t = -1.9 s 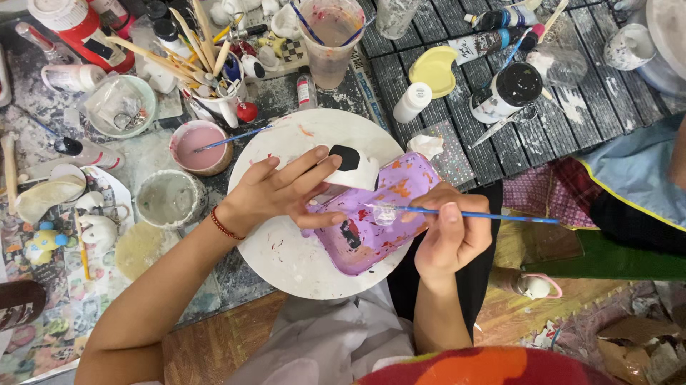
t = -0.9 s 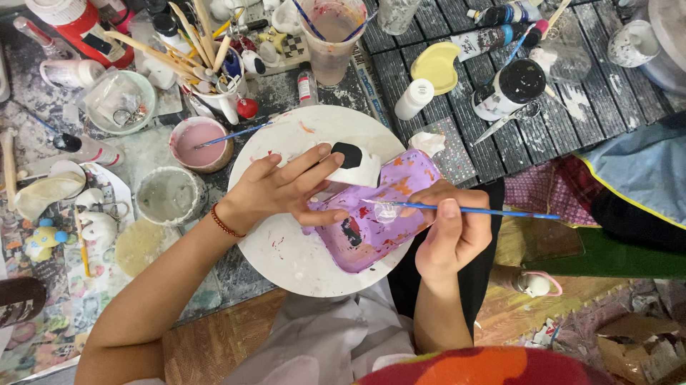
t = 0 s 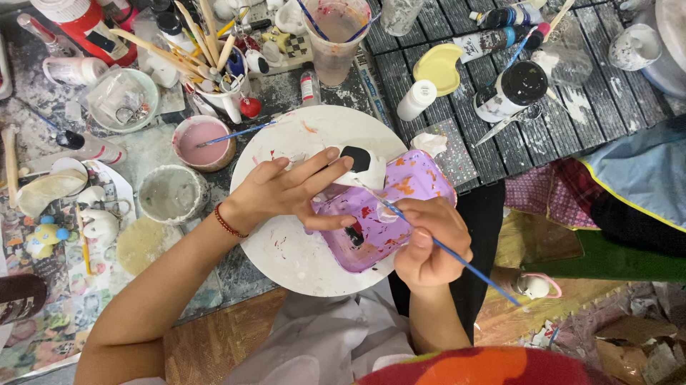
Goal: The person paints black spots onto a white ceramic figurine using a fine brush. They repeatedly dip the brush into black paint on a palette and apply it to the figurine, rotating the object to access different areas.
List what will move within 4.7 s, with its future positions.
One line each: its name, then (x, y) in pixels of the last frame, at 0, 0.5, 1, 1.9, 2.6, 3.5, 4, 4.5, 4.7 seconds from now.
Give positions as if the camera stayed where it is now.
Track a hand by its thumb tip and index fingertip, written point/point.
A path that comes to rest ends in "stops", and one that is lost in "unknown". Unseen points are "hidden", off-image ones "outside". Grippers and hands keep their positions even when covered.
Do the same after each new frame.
fine blue paintbrush: (443, 247) (443, 247) (441, 248) (435, 241) (441, 261) (426, 253) (463, 240) (398, 158) (410, 161)
left hand: (337, 193)/(357, 217) (338, 198)/(359, 216) (338, 192)/(361, 216) (339, 187)/(364, 216) (339, 190)/(366, 215) (340, 189)/(367, 218) (330, 175)/(369, 210) (339, 192)/(366, 221) (342, 208)/(348, 229)
right hand: (417, 230)/(420, 215) (417, 231)/(422, 213) (414, 230)/(416, 213) (409, 226)/(409, 212) (412, 232)/(410, 223) (402, 230)/(411, 222) (438, 228)/(436, 202) (351, 192)/(390, 174) (356, 197)/(399, 182)

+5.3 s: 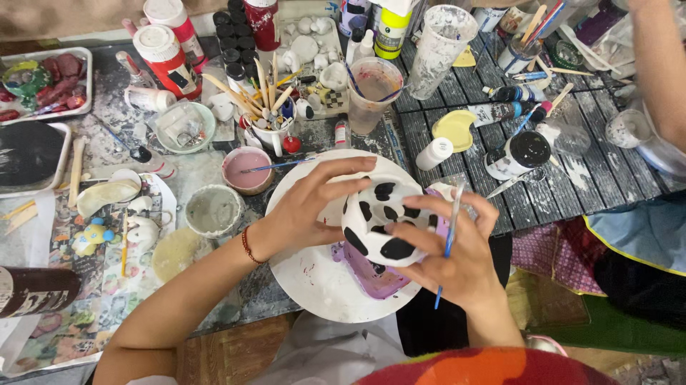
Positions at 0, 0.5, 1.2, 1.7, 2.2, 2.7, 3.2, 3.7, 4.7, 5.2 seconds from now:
white ceramic bowl figurine with black spots: (388, 220) (392, 234) (387, 238) (378, 214) (356, 194) (355, 198) stops
fine blue paintbrush: (448, 244) (440, 274) (437, 267) (485, 255) (469, 246) (465, 271) (437, 280) (444, 294) (445, 296) (439, 280)
left hand: (353, 234)/(370, 181) (363, 225)/(387, 227) (365, 246)/(386, 242) (364, 241)/(379, 248) (345, 206)/(379, 191) (349, 233)/(374, 170) (347, 232)/(368, 167) (344, 235)/(364, 167) (354, 233)/(357, 159) (353, 231)/(357, 159)
right hand: (391, 273)/(425, 266) (413, 283)/(397, 265) (389, 283)/(410, 282) (387, 288)/(447, 273) (481, 269)/(483, 246) (464, 280)/(469, 264) (431, 282)/(435, 264) (428, 281)/(423, 271) (439, 291)/(433, 275) (436, 280)/(428, 267)

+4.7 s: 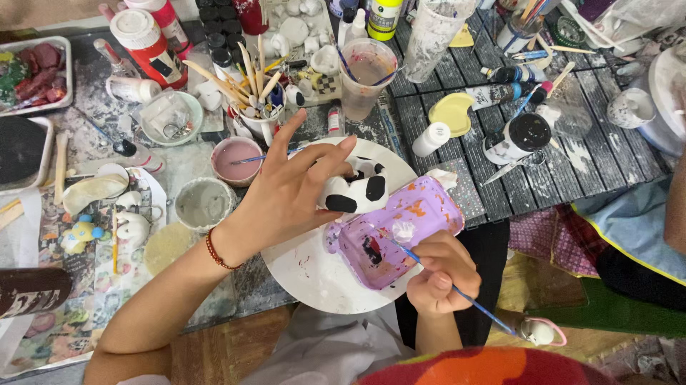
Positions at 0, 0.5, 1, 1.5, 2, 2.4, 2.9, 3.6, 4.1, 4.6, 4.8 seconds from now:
fine blue paintbrush: (445, 281) (438, 265) (439, 225) (436, 220) (450, 289) (426, 290) (427, 290) (422, 285) (422, 286) (443, 258) (445, 216)
left hand: (351, 218)/(350, 140) (349, 215)/(350, 140) (350, 224)/(358, 155) (343, 218)/(363, 179) (336, 189)/(364, 172) (332, 200)/(363, 167) (328, 181)/(361, 170) (327, 179)/(363, 167) (332, 182)/(367, 167) (350, 196)/(373, 183) (342, 193)/(372, 180)
right hand: (439, 276)/(432, 259) (435, 266)/(427, 251) (464, 222)/(443, 222) (464, 209)/(443, 218) (456, 294)/(462, 277) (409, 281)/(434, 274) (409, 271)/(431, 271) (405, 275)/(425, 267) (403, 285)/(421, 265) (401, 257)/(414, 244) (346, 242)/(391, 251)

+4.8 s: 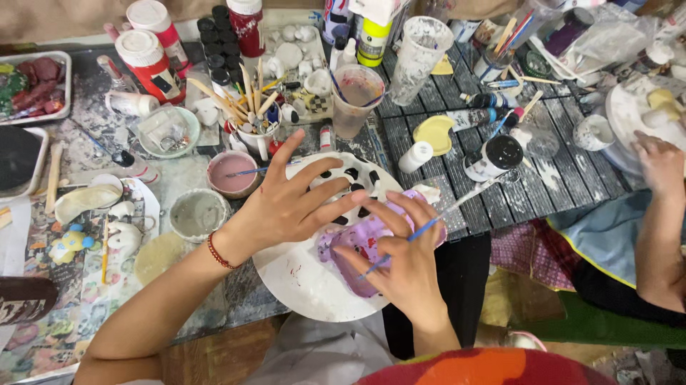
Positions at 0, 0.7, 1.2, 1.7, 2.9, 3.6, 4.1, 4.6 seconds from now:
white ceramic bowl figurine with black spots: (348, 192) (343, 187) (352, 199) (359, 216) (360, 213) (355, 202) (353, 196) (355, 196)
fine blue paintbrush: (431, 226) (411, 207) (421, 200) (425, 247) (468, 235) (477, 234) (484, 241) (436, 238)
left hand: (338, 205)/(366, 191) (331, 202)/(353, 195) (354, 247)/(356, 233) (337, 257)/(357, 214) (357, 244)/(361, 236) (345, 229)/(350, 172) (351, 225)/(340, 171) (348, 231)/(336, 166)
right hand: (341, 251)/(383, 259) (353, 228)/(380, 239) (366, 245)/(393, 244) (375, 262)/(388, 265) (375, 249)/(413, 244) (470, 275)/(463, 242) (487, 237)/(475, 237) (426, 230)/(424, 240)

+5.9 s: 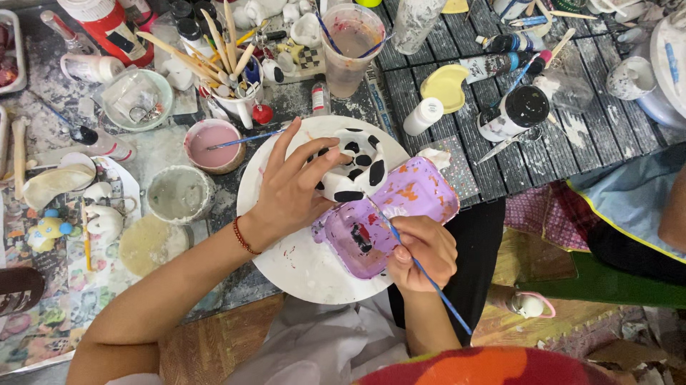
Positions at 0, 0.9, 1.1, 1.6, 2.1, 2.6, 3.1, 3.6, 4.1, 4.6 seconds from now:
right hand: (398, 246)/(410, 240) (405, 240)/(409, 240) (394, 234)/(401, 235) (400, 237)/(405, 238) (409, 237)/(412, 237) (405, 238)/(408, 240) (406, 236)/(408, 245) (407, 243)/(412, 246) stops

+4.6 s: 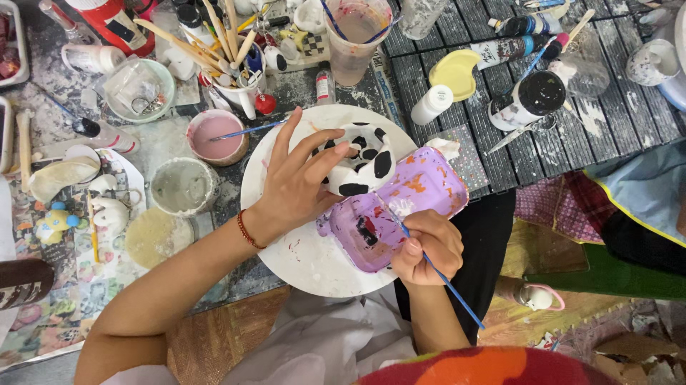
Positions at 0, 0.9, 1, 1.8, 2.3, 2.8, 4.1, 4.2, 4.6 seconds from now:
fine blue paintbrush: (429, 260) (442, 256) (440, 251) (457, 243) (444, 242) (449, 246) (453, 246) (443, 250) (433, 243)
left hand: (350, 188)/(346, 143) (349, 186)/(350, 147) (350, 185)/(351, 149) (340, 185)/(353, 153) stops
right hand: (412, 239)/(418, 242) (420, 241)/(427, 237) (418, 235)/(416, 234) (433, 230)/(447, 222) (425, 228)/(434, 225) (428, 230)/(439, 227) (432, 228)/(446, 225) (418, 230)/(430, 225) (410, 226)/(425, 219)

